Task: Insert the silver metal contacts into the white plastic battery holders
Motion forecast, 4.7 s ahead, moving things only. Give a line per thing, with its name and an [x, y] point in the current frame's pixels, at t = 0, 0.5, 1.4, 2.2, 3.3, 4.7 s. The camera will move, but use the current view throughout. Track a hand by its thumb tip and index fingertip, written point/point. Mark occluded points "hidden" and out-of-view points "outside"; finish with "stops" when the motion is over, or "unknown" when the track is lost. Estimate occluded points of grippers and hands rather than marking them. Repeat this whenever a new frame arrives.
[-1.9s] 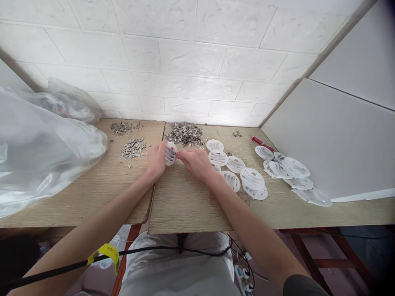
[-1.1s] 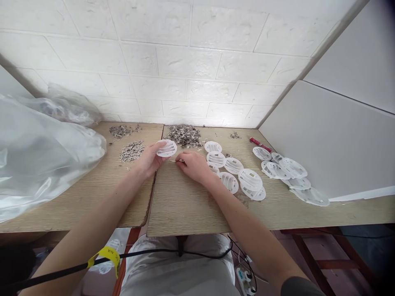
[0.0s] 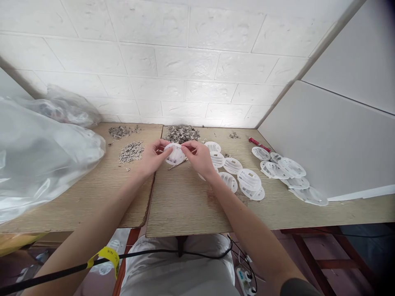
round white plastic battery holder: [175, 154] [174, 154] [172, 197] [177, 175] [171, 164] [175, 154]
left hand: [176, 148]/[172, 147] [171, 152]/[172, 150] [172, 188]/[174, 191] [185, 172]/[188, 172] [178, 158]/[179, 155] [173, 146]/[174, 147]
right hand: [182, 147]/[179, 149] [178, 149]/[174, 151] [187, 144]/[183, 146] [189, 143]/[186, 147] [182, 147]/[178, 150] [183, 146]/[181, 147]

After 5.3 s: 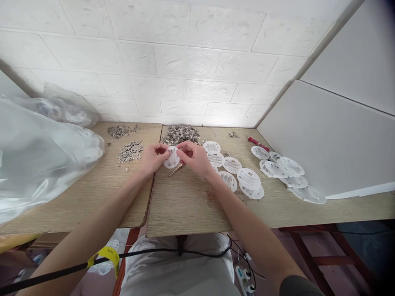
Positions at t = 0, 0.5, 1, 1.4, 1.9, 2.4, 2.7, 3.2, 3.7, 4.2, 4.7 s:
round white plastic battery holder: [172, 157] [154, 159] [164, 166] [161, 163] [166, 168] [167, 173] [176, 160] [174, 158] [174, 155] [174, 154] [172, 158]
left hand: [173, 152]/[172, 152] [167, 157]/[169, 154] [171, 162]/[173, 159] [164, 161]/[166, 163] [165, 165]/[168, 166] [164, 168]/[168, 168] [179, 156]/[180, 155] [180, 154]/[179, 148] [179, 152]/[178, 147] [179, 148]/[178, 146] [170, 153]/[171, 154]
right hand: [177, 151]/[176, 151] [186, 145]/[183, 145] [189, 143]/[184, 144] [188, 144]/[184, 145] [188, 144]/[183, 144] [185, 148]/[180, 148] [188, 144]/[184, 144] [184, 146]/[180, 147] [186, 147]/[178, 149] [188, 149]/[174, 148] [181, 148]/[177, 146]

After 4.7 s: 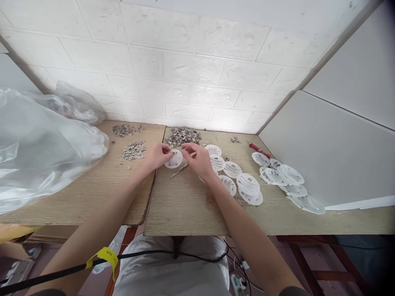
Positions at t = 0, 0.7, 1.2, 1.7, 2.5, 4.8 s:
round white plastic battery holder: [173, 159] [176, 162] [175, 163] [174, 162] [189, 146] hidden
left hand: [171, 155]/[172, 155] [173, 153]/[171, 158] [172, 154]/[170, 158] [175, 154]/[174, 157] [172, 137]/[175, 142] [181, 160]/[185, 161]
right hand: [183, 150]/[180, 147] [180, 157]/[178, 160] [180, 158]/[178, 161] [179, 159]/[177, 159] [186, 155]/[195, 134] [199, 193]/[180, 195]

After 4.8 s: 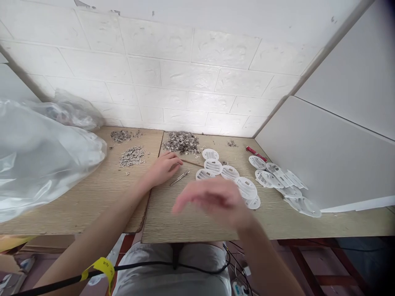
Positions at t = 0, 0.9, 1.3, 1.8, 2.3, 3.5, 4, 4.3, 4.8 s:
round white plastic battery holder: [213, 166] [200, 153] [161, 141] [165, 144] [171, 148] [172, 156] [179, 155] [182, 156] [182, 157]
left hand: [179, 165]/[182, 166] [180, 154]/[185, 152] [158, 141]/[158, 143] [163, 144]/[161, 145] [170, 146]/[168, 149] [179, 157]/[174, 150] [181, 161]/[182, 148] [185, 163]/[187, 150] [184, 166]/[185, 148]
right hand: [195, 199]/[176, 201] [205, 150]/[207, 150] [194, 147]/[190, 148] [192, 156]/[184, 153] [193, 157]/[187, 160] [188, 152]/[188, 152] [189, 154]/[186, 151] [191, 153]/[187, 151] [189, 154]/[188, 153]

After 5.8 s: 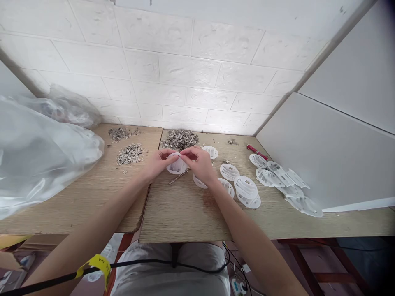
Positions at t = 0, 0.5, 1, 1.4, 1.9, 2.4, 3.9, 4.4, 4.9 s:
round white plastic battery holder: [177, 164] [174, 164] [179, 156] [176, 150] [171, 150] [171, 152] [174, 157] stops
thin wooden stick: [184, 168] [184, 168] [184, 168] [184, 168] [178, 167] [182, 151] [180, 162] stops
left hand: [180, 155]/[180, 155] [180, 157]/[177, 157] [177, 151]/[181, 147] [170, 143]/[177, 144] [166, 140]/[173, 142] [167, 140]/[173, 148] [174, 148]/[176, 153] stops
right hand: [181, 155]/[179, 155] [181, 156]/[179, 155] [185, 151]/[185, 149] [189, 152]/[189, 149] [180, 166]/[180, 169] [188, 153]/[183, 152] [182, 160]/[180, 170] stops

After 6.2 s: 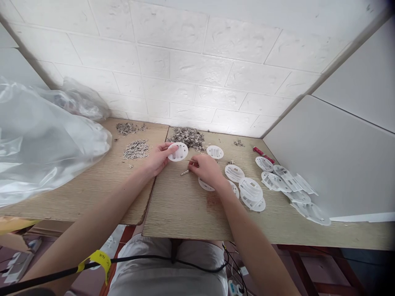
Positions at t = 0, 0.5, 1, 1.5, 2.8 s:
round white plastic battery holder: [178, 151] [178, 154] [181, 165] [179, 177] [184, 153]
slim silver metal tool: [188, 171] [195, 164] [192, 162] hidden [191, 166]
left hand: [180, 147]/[178, 145] [185, 154]/[181, 154] [183, 158]/[182, 157] [182, 171]/[182, 172] [181, 148]/[186, 147]
right hand: [191, 165]/[191, 168] [189, 153]/[187, 153] [187, 158]/[186, 159] [186, 172]/[188, 177] [189, 151]/[190, 155]

